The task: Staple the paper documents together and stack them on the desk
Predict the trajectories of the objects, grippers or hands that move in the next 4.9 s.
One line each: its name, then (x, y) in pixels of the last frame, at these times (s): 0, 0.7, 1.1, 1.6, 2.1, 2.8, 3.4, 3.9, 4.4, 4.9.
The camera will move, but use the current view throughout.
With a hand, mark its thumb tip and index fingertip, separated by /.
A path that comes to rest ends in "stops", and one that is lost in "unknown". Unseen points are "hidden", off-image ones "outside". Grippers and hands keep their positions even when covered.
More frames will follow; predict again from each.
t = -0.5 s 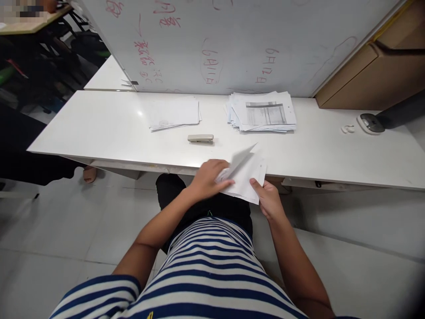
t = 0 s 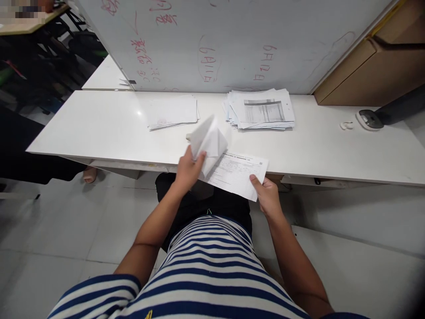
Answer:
white papers with scattered dark text: (227, 164) (234, 175) (245, 156) (240, 143) (244, 152) (236, 158) (237, 158) (244, 163) (245, 170) (254, 151)
beige stapler: (189, 137) (189, 137) (189, 137) (189, 137) (189, 137) (200, 138) stops
left hand: (205, 153)/(201, 143) (207, 171)/(206, 165) (217, 158)/(216, 155) (218, 147)/(217, 147) (210, 140)/(211, 135) (208, 127)/(210, 130) (210, 129)/(211, 124) (192, 124)/(196, 123) (194, 134)/(196, 132) (194, 135)/(196, 133)
right hand: (252, 176)/(248, 174) (251, 177)/(251, 172) (262, 163)/(259, 160) (249, 151)/(251, 149) (254, 163)/(256, 161) (246, 163)/(247, 161) (247, 164)/(248, 162) (256, 170)/(257, 167) (257, 176)/(257, 171) (265, 157)/(269, 153)

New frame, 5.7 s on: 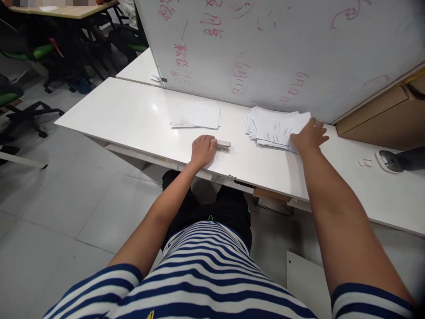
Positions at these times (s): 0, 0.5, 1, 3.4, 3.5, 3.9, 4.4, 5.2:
white papers with one red corner stamp: (195, 115) (195, 115) (199, 115) (243, 66) (237, 96) (261, 183) (248, 176) (248, 184)
left hand: (215, 140)/(217, 140) (210, 132)/(211, 126) (205, 128)/(203, 126) unknown
right hand: (290, 133)/(313, 122) (314, 162)/(313, 157) (313, 161)/(314, 156) (265, 161)/(256, 159) (276, 167)/(271, 164) (277, 186)/(281, 182) (267, 189)/(266, 191) (273, 192)/(259, 186)

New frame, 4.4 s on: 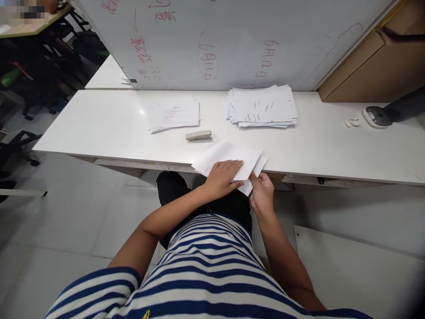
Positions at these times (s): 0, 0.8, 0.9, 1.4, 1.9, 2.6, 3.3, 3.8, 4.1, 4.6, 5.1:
white papers with one red corner stamp: (231, 163) (232, 171) (233, 172) (229, 173) (227, 148) (226, 150) (242, 164) (236, 160) (236, 158) stops
left hand: (244, 184)/(245, 162) (231, 181)/(231, 167) (213, 172)/(213, 169) (205, 168)/(200, 158) (211, 145)/(213, 142) (205, 148)/(208, 146) (202, 129)/(205, 127) (209, 124)/(211, 123) (208, 124)/(211, 122) (209, 124)/(212, 123) (211, 124)/(213, 125)
right hand: (251, 171)/(253, 174) (258, 173)/(246, 171) (248, 178)/(246, 173) (254, 177)/(252, 172) (243, 152)/(246, 149) (237, 160)/(237, 158) (256, 171)/(258, 168) (248, 166)/(249, 164) stops

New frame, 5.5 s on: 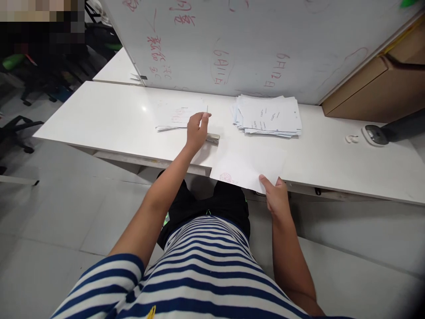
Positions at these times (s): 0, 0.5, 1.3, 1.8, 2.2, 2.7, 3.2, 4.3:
white papers with one red corner stamp: (248, 165) (258, 171) (254, 170) (253, 164) (280, 107) (266, 112) (271, 114) (271, 114)
left hand: (206, 115)/(211, 117) (208, 134)/(208, 129) (210, 135)/(208, 130) (208, 134)/(207, 130) (208, 135)/(206, 131) (208, 135)/(206, 132) (208, 135)/(207, 132) (195, 130)/(194, 121)
right hand: (261, 175)/(262, 172) (272, 182)/(274, 176) (267, 179)/(268, 174) (268, 172)/(270, 169) (295, 112)/(296, 110) (279, 115)/(297, 90) (259, 151)/(270, 139) (260, 150)/(270, 140)

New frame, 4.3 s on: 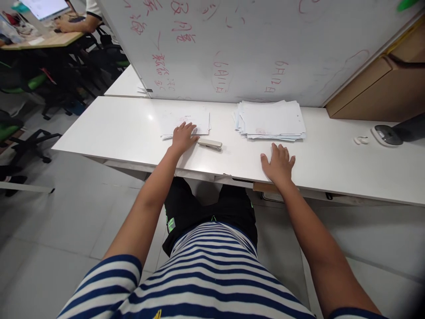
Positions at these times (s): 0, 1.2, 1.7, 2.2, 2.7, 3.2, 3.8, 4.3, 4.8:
printed forms with title and red stamps: (186, 121) (236, 169) (254, 179) (219, 166) (238, 190) (234, 177) (235, 182) (237, 181) (231, 157)
left hand: (197, 137)/(197, 128) (245, 185)/(243, 187) (240, 175)/(233, 179) (184, 134)/(183, 145) (237, 201)/(237, 176) (210, 165)/(208, 160) (239, 205)/(236, 182) (213, 172)/(203, 158) (215, 158)/(214, 155)
right hand: (263, 155)/(273, 145) (277, 176)/(255, 173) (279, 180)/(256, 174) (253, 198)/(246, 196) (247, 196)/(246, 200) (254, 192)/(250, 192) (265, 185)/(247, 181) (251, 189)/(248, 185) (243, 166)/(242, 165)

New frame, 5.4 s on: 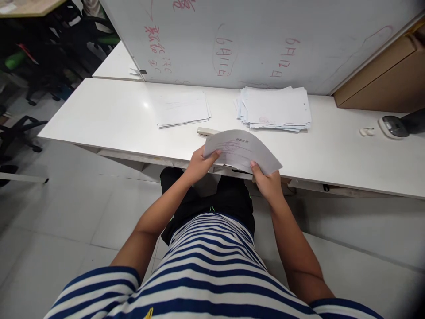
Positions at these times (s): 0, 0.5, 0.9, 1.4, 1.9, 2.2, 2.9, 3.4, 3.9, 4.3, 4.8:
printed forms with title and red stamps: (240, 152) (243, 163) (242, 163) (242, 162) (241, 163) (242, 163) (241, 162) (240, 162) (240, 162) (240, 162) (265, 166)
left hand: (220, 150)/(220, 145) (220, 126)/(222, 124) (219, 126)/(222, 128) (219, 127)/(222, 128) (219, 127)/(222, 130) (219, 127)/(222, 130) (219, 126)/(221, 130) (218, 125)/(220, 129) (219, 125)/(221, 130) (219, 126)/(221, 128) (217, 128)/(221, 132)
right hand: (251, 163)/(252, 161) (251, 174)/(251, 173) (249, 172)/(248, 171) (249, 172)/(249, 171) (248, 171)/(248, 169) (246, 171)/(246, 171) (245, 172)/(244, 173) (242, 173)/(241, 173) (241, 172)/(240, 174) (241, 172)/(240, 174) (275, 176)/(276, 172)

